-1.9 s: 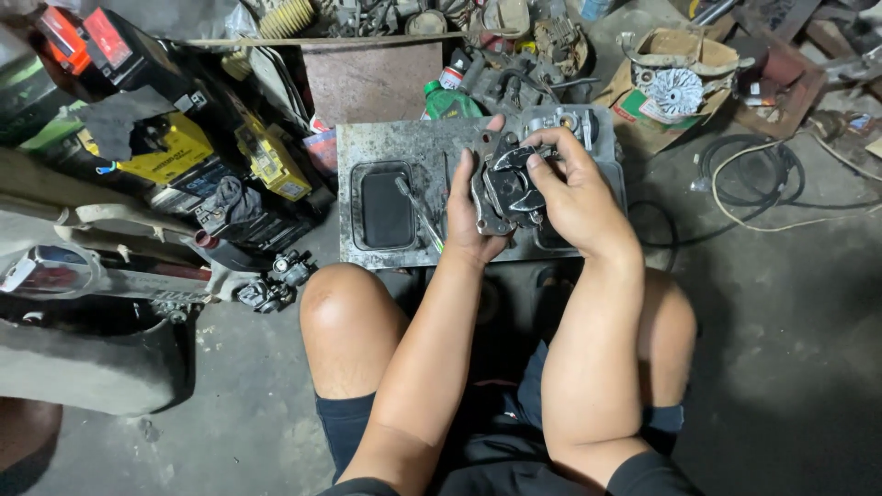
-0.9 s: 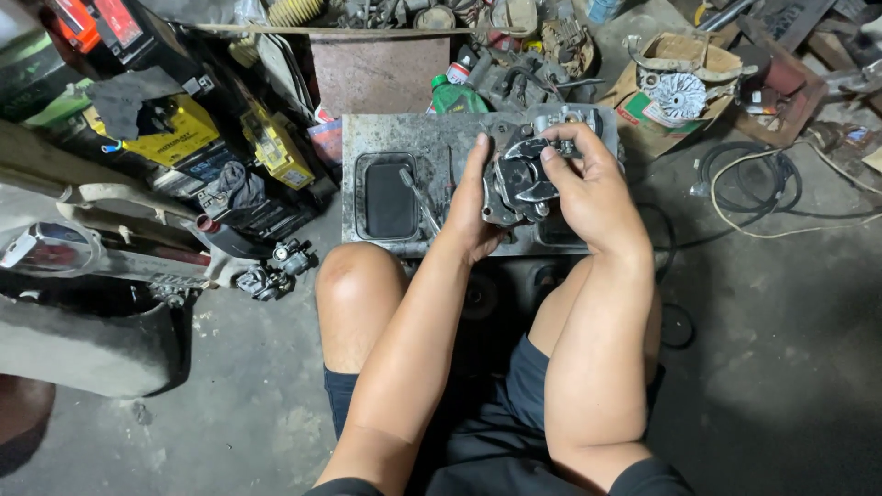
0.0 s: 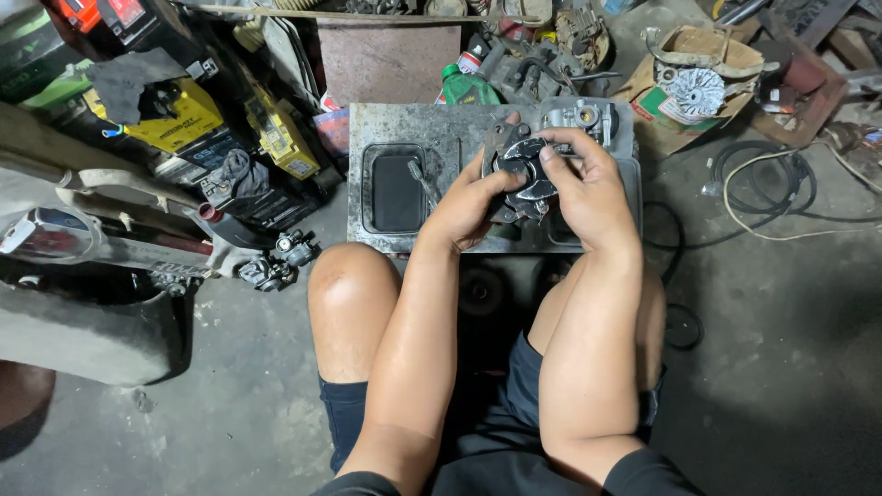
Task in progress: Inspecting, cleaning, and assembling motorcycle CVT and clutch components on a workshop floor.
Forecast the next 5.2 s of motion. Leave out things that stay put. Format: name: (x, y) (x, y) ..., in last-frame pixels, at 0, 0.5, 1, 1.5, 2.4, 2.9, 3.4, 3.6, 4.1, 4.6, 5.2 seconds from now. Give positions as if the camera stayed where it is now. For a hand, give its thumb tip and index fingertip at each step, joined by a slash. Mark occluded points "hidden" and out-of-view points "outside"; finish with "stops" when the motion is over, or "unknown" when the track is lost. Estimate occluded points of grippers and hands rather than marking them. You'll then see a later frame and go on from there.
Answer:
black brake caliper with bracket: (521, 172) (513, 176) (497, 169) (488, 161) (484, 156) (503, 165) (515, 170) (517, 171) (515, 170) stops
left hand: (519, 175)/(514, 121) (511, 182)/(505, 127) (494, 164)/(483, 119) (485, 159)/(466, 121) (484, 158)/(456, 115) (504, 175)/(481, 117) (526, 193)/(512, 125) (528, 194)/(515, 125) (527, 189)/(514, 123) (527, 193)/(515, 125) (512, 177)/(493, 127)
right hand: (547, 157)/(540, 139) (535, 164)/(531, 146) (545, 156)/(533, 145) (507, 196)/(525, 154) (530, 186)/(534, 172) (550, 153)/(530, 142) (537, 155)/(526, 147) (533, 156)/(524, 148) (532, 156)/(518, 148) (530, 157)/(519, 147) (566, 143)/(531, 150)

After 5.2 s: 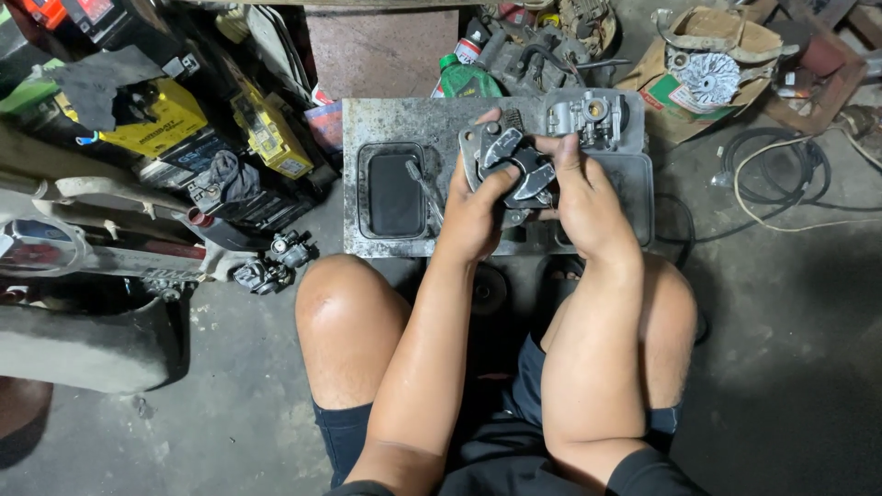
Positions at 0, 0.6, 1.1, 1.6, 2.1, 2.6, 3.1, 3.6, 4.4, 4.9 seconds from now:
black brake caliper with bracket: (509, 168) (482, 161) (493, 159) (485, 163) (483, 167) (505, 162) (529, 163) (560, 156) (546, 158) (563, 157)
left hand: (509, 170)/(488, 116) (486, 156)/(453, 115) (502, 161)/(464, 113) (478, 148)/(462, 118) (467, 154)/(472, 110) (518, 179)/(493, 117) (536, 206)/(511, 109) (488, 152)/(485, 105) (469, 139)/(476, 115) (471, 137)/(477, 116)
right hand: (567, 134)/(530, 140) (563, 138)/(528, 140) (546, 142)/(522, 139) (565, 135)/(522, 134) (584, 135)/(527, 144) (524, 159)/(531, 149) (533, 160)/(557, 161) (611, 125)/(554, 116) (594, 134)/(552, 133) (622, 126)/(556, 120)

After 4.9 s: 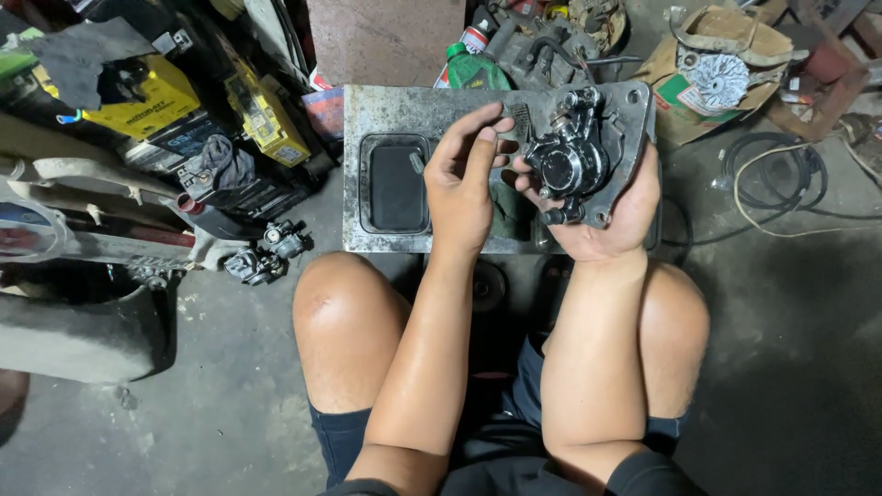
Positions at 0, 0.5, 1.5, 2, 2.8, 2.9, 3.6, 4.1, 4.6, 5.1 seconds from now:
black brake caliper with bracket: (582, 156) (571, 161) (548, 173) (556, 181) (538, 186) (533, 186) (522, 182) (502, 181) (521, 186) (506, 186)
left hand: (488, 130)/(495, 108) (498, 129)/(502, 148) (504, 143)/(513, 140) (511, 151)/(522, 152) (504, 141)/(515, 135) (492, 142)/(514, 131) (471, 147)/(490, 125) (459, 151)/(492, 125) (475, 152)/(496, 132) (465, 155)/(491, 129)
right hand: (646, 127)/(577, 117) (626, 126)/(566, 120) (593, 143)/(557, 130) (612, 146)/(564, 135) (567, 150)/(545, 152) (556, 152)/(543, 154) (582, 153)/(545, 156) (594, 153)/(541, 148) (580, 157)/(539, 158) (577, 151)/(530, 153)

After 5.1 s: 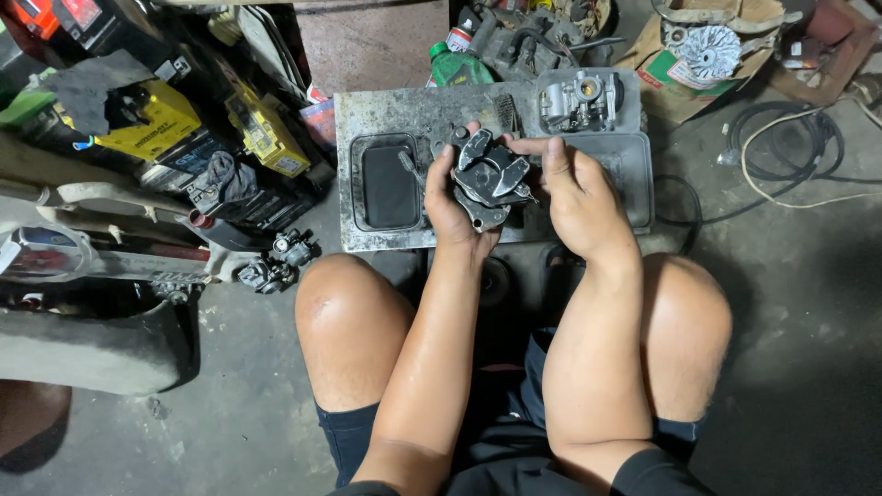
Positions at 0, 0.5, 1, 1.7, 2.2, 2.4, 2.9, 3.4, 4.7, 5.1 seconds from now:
black brake caliper with bracket: (488, 176) (493, 177) (503, 174) (527, 171) (580, 162) (585, 167) (612, 179) (583, 182) (568, 158) (527, 143)
left hand: (442, 150)/(468, 122) (449, 151)/(469, 125) (464, 153)/(482, 122) (492, 132)/(493, 109) (519, 142)/(516, 130) (525, 142)/(521, 132) (501, 148)/(496, 143) (502, 162)/(497, 160) (516, 162)/(514, 164) (513, 152)/(502, 137)
right hand: (542, 134)/(501, 141) (504, 165)/(507, 152) (493, 181)/(516, 157) (544, 147)/(544, 146) (624, 130)/(586, 131) (634, 134)/(584, 140) (609, 158)/(634, 167) (575, 168)/(606, 175) (562, 136)/(583, 145) (518, 132)/(545, 137)

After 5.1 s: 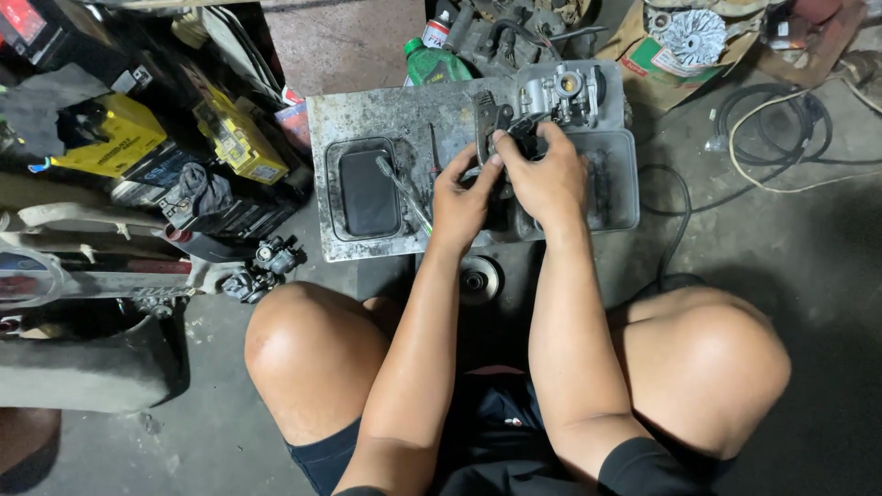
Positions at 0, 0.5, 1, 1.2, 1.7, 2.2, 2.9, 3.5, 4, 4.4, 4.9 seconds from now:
black brake caliper with bracket: (510, 146) (486, 170) (441, 171) (435, 174) (425, 179) (419, 184) (387, 281) (421, 327) (405, 286) (407, 283) (413, 274)
silver carburetor: (560, 95) (560, 95) (550, 95) (550, 94) (549, 97) (543, 70) (428, 299) (445, 334) (420, 276) (425, 273) (432, 272)
left hand: (497, 156)/(485, 140) (462, 165)/(474, 151) (406, 162)/(437, 149) (403, 165)/(423, 160) (396, 170)/(413, 172) (388, 168)/(410, 178) (397, 249)/(372, 250) (410, 300)/(405, 285) (403, 298)/(392, 274) (411, 298)/(401, 282) (424, 292)/(412, 275)
right hand: (500, 136)/(529, 139) (549, 102)/(572, 110) (541, 89)/(595, 67) (527, 91)/(590, 73) (542, 79)/(583, 60) (539, 53)/(578, 43) (428, 279)/(433, 253) (437, 325)/(441, 307) (437, 299)/(421, 278) (440, 304)/(430, 284) (450, 301)/(440, 276)

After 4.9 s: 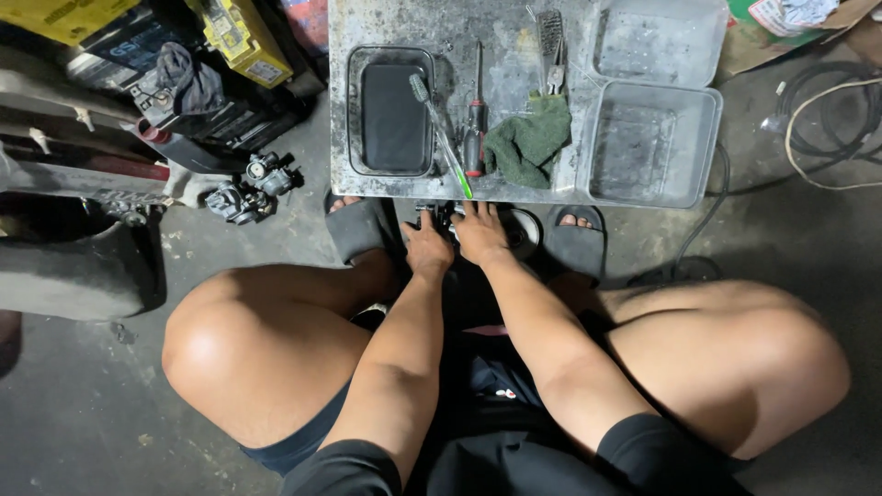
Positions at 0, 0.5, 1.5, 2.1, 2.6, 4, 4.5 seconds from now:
black brake caliper with bracket: (431, 216) (422, 209) (434, 221) (428, 226) (439, 246) stops
round steel CVT pulley: (517, 231) (517, 231) (513, 243) (516, 241) (524, 244) (664, 272) (609, 273)
left hand: (441, 238)/(430, 217) (433, 235)/(419, 212) (445, 223)/(414, 210) (459, 223)/(436, 213) (479, 227)/(457, 216) (462, 96)/(552, 92) (536, 189)/(515, 48)
right hand: (465, 249)/(457, 221) (456, 237)/(446, 216) (507, 242)/(507, 221) (516, 232)/(511, 219) (518, 243)/(516, 235) (598, 177)/(627, 131) (550, 198)/(563, 115)

